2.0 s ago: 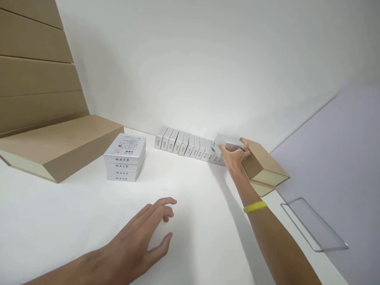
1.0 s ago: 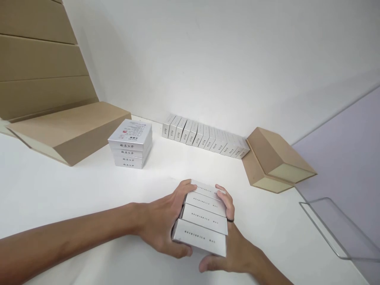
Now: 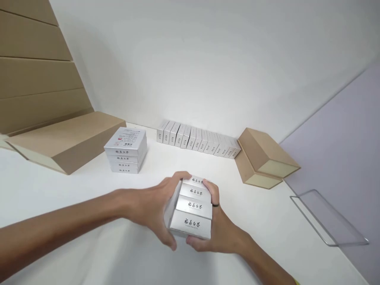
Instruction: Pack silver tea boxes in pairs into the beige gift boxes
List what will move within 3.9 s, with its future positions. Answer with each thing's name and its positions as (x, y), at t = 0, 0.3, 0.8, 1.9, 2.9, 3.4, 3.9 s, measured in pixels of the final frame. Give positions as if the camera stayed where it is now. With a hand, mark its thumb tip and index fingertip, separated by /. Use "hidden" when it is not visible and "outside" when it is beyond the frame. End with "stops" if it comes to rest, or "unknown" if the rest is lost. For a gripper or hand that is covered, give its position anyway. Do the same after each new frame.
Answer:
stack of four silver tea boxes: (192, 208) (194, 201) (197, 195) (173, 157) (186, 195) (177, 189) (179, 186)
left hand: (175, 245)/(196, 179) (176, 227)/(202, 182) (178, 220)/(202, 179) (158, 156)/(181, 142) (182, 224)/(187, 168) (173, 216)/(171, 162) (178, 217)/(173, 159)
right hand: (191, 243)/(203, 180) (190, 231)/(209, 180) (192, 220)/(210, 184) (179, 162)/(183, 141) (194, 212)/(197, 161) (185, 185)/(192, 152) (184, 168)/(195, 155)

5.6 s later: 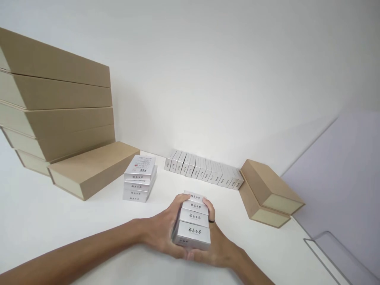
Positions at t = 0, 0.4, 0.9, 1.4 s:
stack of four silver tea boxes: (194, 221) (195, 221) (186, 188) (178, 176)
left hand: (183, 267)/(198, 196) (181, 250)/(194, 206) (177, 201)/(188, 175) (169, 205)/(180, 188)
right hand: (188, 264)/(200, 196) (198, 264)/(197, 196) (187, 203)/(187, 169) (180, 198)/(176, 184)

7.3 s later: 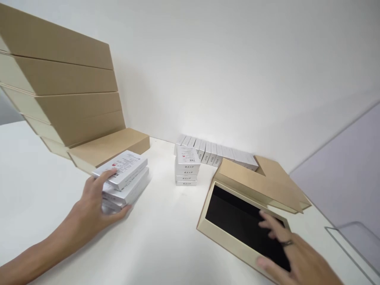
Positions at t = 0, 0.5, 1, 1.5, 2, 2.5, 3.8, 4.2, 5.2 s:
silver tea box: (121, 168) (149, 185) (181, 206) (222, 232) (222, 227) (222, 227) hidden hidden hidden
silver tea box: (123, 184) (123, 184) (123, 184) (123, 184) (129, 176) (119, 179) (231, 231) stops
silver tea box: (125, 193) (125, 193) (125, 193) (125, 193) (125, 193) (125, 193) (128, 183) (146, 174) (265, 238)
beige gift box: (246, 222) (240, 215) (243, 215) (246, 220) stops
right hand: (254, 244)/(260, 210) (242, 255)/(253, 265) (256, 252)/(260, 244) (261, 259)/(263, 246) (267, 264)/(264, 249) (267, 268)/(259, 252) (262, 266)/(262, 252) (259, 264)/(262, 251) (294, 278)/(328, 277)

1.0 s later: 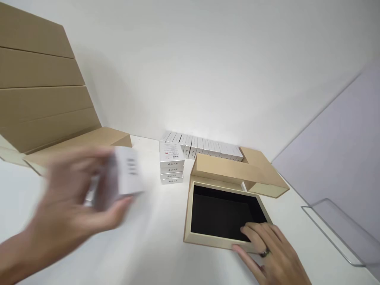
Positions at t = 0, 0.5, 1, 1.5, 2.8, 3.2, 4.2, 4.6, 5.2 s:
silver tea box: (166, 206) (209, 227) (209, 222) (209, 222) hidden hidden hidden hidden hidden
silver tea box: (95, 187) (95, 187) (101, 182) (76, 189) (215, 226) stops
silver tea box: (105, 196) (105, 196) (105, 196) (105, 196) (104, 189) (119, 179) (248, 227) (238, 223) (251, 231)
silver tea box: (110, 206) (110, 206) (110, 206) (110, 206) (110, 206) (110, 206) (110, 206) (141, 204) (194, 201)
right hand: (240, 242)/(244, 233) (246, 246)/(247, 234) (251, 251)/(248, 237) (252, 254)/(244, 240) (247, 253)/(246, 240) (244, 252)/(247, 239) (274, 261)/(302, 256) (241, 247)/(229, 229) outside/(291, 247)

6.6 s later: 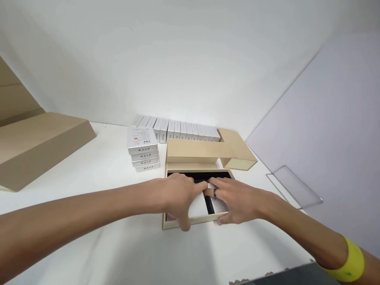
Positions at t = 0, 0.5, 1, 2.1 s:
beige gift box: (199, 190) (199, 190) (204, 189) (202, 201)
left hand: (186, 233)/(199, 197) (183, 233)/(201, 193) (176, 142)/(159, 152) (151, 231)/(143, 248)
right hand: (219, 224)/(205, 199) (216, 223)/(209, 203) (250, 144)/(244, 158) unknown

